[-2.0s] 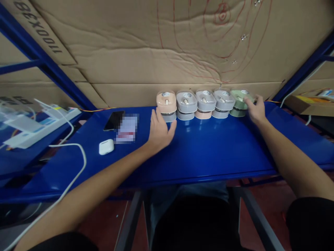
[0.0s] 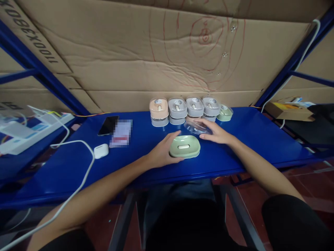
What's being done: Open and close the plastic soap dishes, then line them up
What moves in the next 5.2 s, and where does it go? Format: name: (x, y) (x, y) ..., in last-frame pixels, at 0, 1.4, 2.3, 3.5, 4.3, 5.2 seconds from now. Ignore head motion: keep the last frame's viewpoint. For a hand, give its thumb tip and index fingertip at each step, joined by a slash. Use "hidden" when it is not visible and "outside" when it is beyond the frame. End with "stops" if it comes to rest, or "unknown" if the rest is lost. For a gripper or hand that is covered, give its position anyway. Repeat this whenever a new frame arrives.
green soap dish: (185, 146) (168, 135) (188, 150) (198, 153) (237, 112) (242, 116)
green soap dish: (224, 113) (224, 113) (224, 113) (224, 113) (224, 113) (230, 130)
clear plastic lid: (198, 127) (205, 133) (205, 133) (195, 140) (236, 108) (238, 110)
clear plastic lid: (225, 110) (225, 110) (225, 110) (225, 110) (225, 110) (229, 127)
left hand: (183, 160)/(183, 134) (166, 142)/(165, 129) (180, 157)/(181, 133) (183, 154)/(177, 125) (181, 151)/(178, 128) (181, 151)/(178, 129)
right hand: (196, 140)/(190, 123) (216, 117)/(225, 105) (209, 129)/(209, 118) (196, 152)/(187, 134) (236, 105)/(239, 104) (221, 130)/(231, 121)

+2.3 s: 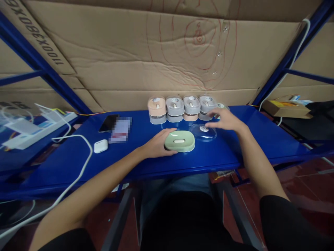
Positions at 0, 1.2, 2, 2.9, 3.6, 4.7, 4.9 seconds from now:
green soap dish: (180, 141) (185, 141) (232, 109) stops
green soap dish: (221, 109) (221, 109) (221, 109) (226, 127) (183, 143) stops
clear plastic lid: (203, 131) (191, 136) (233, 106) stops
clear plastic lid: (221, 107) (221, 107) (221, 107) (226, 124) (207, 127) (213, 128) (203, 129)
left hand: (177, 153)/(178, 130) (180, 150)/(174, 123) (177, 147)/(175, 125) (177, 147)/(176, 126) (179, 154)/(182, 144) (181, 155)/(183, 137) (181, 156)/(178, 127)
right hand: (205, 125)/(206, 116) (192, 148)/(184, 130) (234, 104)/(237, 103) (218, 127)/(228, 118) (203, 136)/(204, 119) (209, 134)/(211, 121) (199, 139)/(197, 120)

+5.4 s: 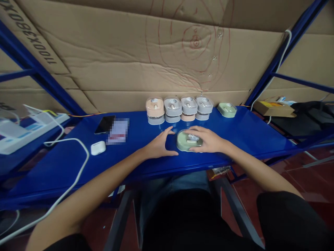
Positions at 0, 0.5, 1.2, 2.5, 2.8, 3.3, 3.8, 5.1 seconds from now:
green soap dish: (189, 140) (223, 122) (218, 111) stops
grey soap dish: (204, 105) (204, 105) (204, 105) (177, 141) (177, 140) (172, 128) (163, 125) (185, 138)
clear plastic lid: (190, 137) (223, 119) (219, 109) stops
clear plastic lid: (204, 102) (204, 102) (204, 102) (177, 139) (182, 130) (196, 127) (196, 127) (185, 136)
left hand: (178, 154)/(174, 126) (177, 150)/(175, 129) (177, 151)/(176, 132) (176, 151)/(174, 128) (177, 149)/(173, 125) (170, 136)/(171, 134) (164, 132)/(160, 130) (177, 150)/(172, 123)
right hand: (189, 151)/(183, 133) (220, 120)/(226, 113) (215, 101)/(215, 97) (183, 158)/(173, 133) (183, 141)/(176, 124) (196, 136)/(191, 122) (196, 137)/(192, 123) (188, 152)/(181, 129)

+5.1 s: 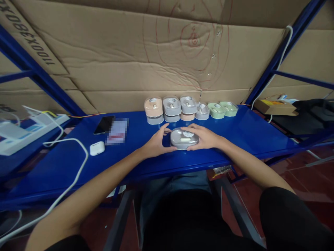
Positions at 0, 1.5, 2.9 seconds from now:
grey soap dish: (184, 138) (206, 104) (206, 104)
grey soap dish: (202, 112) (208, 125) (167, 127)
clear plastic lid: (184, 136) (206, 101) (206, 101)
clear plastic lid: (202, 109) (207, 122) (198, 127)
left hand: (176, 150)/(171, 123) (175, 147)/(172, 128) (165, 134)/(164, 131)
right hand: (187, 152)/(180, 129) (198, 127)/(208, 117) (196, 139)/(194, 122)

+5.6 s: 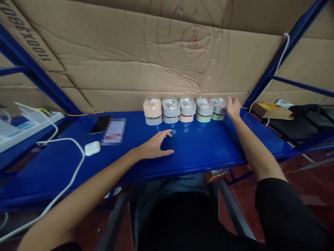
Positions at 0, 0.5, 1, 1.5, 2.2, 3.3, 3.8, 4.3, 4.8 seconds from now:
grey soap dish: (187, 106) (187, 107) (180, 134) (177, 141) (175, 135) (178, 140) (175, 140) (177, 142) (178, 137)
clear plastic lid: (187, 103) (187, 104) (180, 130) (177, 139) (192, 122) (191, 121) (175, 138) (177, 140) (178, 134)
left hand: (173, 152)/(173, 131) (174, 152)/(174, 131) (171, 148)/(170, 123) (174, 156)/(171, 128) (172, 143)/(172, 138) (175, 153)/(173, 130) (175, 154)/(168, 121) (174, 155)/(169, 124) (172, 148)/(167, 123)
right hand: (228, 95)/(228, 97) (189, 118)/(184, 104) (188, 140)/(177, 123) (182, 159)/(172, 132) (190, 128)/(189, 119) (188, 132)/(188, 114) (175, 151)/(166, 131) (181, 156)/(171, 131) (181, 149)/(176, 126)

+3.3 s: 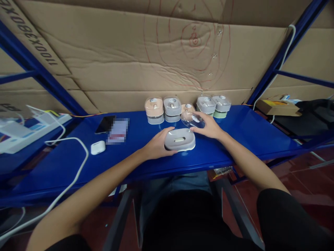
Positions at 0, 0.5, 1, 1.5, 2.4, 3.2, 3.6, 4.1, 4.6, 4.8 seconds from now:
grey soap dish: (180, 139) (176, 139) (178, 140) (179, 136) (174, 131) (156, 128) stops
peach soap dish: (188, 110) (188, 110) (188, 110) (188, 110) (187, 113) (184, 138) (185, 143) (179, 130) (185, 141) (186, 143)
clear plastic lid: (193, 119) (176, 136) (178, 138) (179, 133) (174, 129) (156, 126) stops
clear plastic lid: (188, 108) (188, 108) (188, 108) (188, 108) (187, 111) (184, 135) (195, 119) (200, 123) (197, 120) (196, 120)
left hand: (177, 152)/(175, 129) (177, 153)/(170, 120) (176, 153)/(171, 123) (174, 146)/(169, 122) (175, 142)/(175, 132) (175, 144)/(177, 128) (180, 160)/(185, 139) (174, 145)/(177, 134) (178, 154)/(182, 143) (178, 155)/(185, 142)
right hand: (189, 130)/(190, 113) (177, 149)/(168, 130) (183, 154)/(173, 129) (183, 148)/(177, 125) (185, 118)/(184, 113) (184, 151)/(175, 127) (190, 130)/(189, 113) (193, 133)/(193, 119) (192, 128)/(195, 114) (191, 129)/(193, 114)

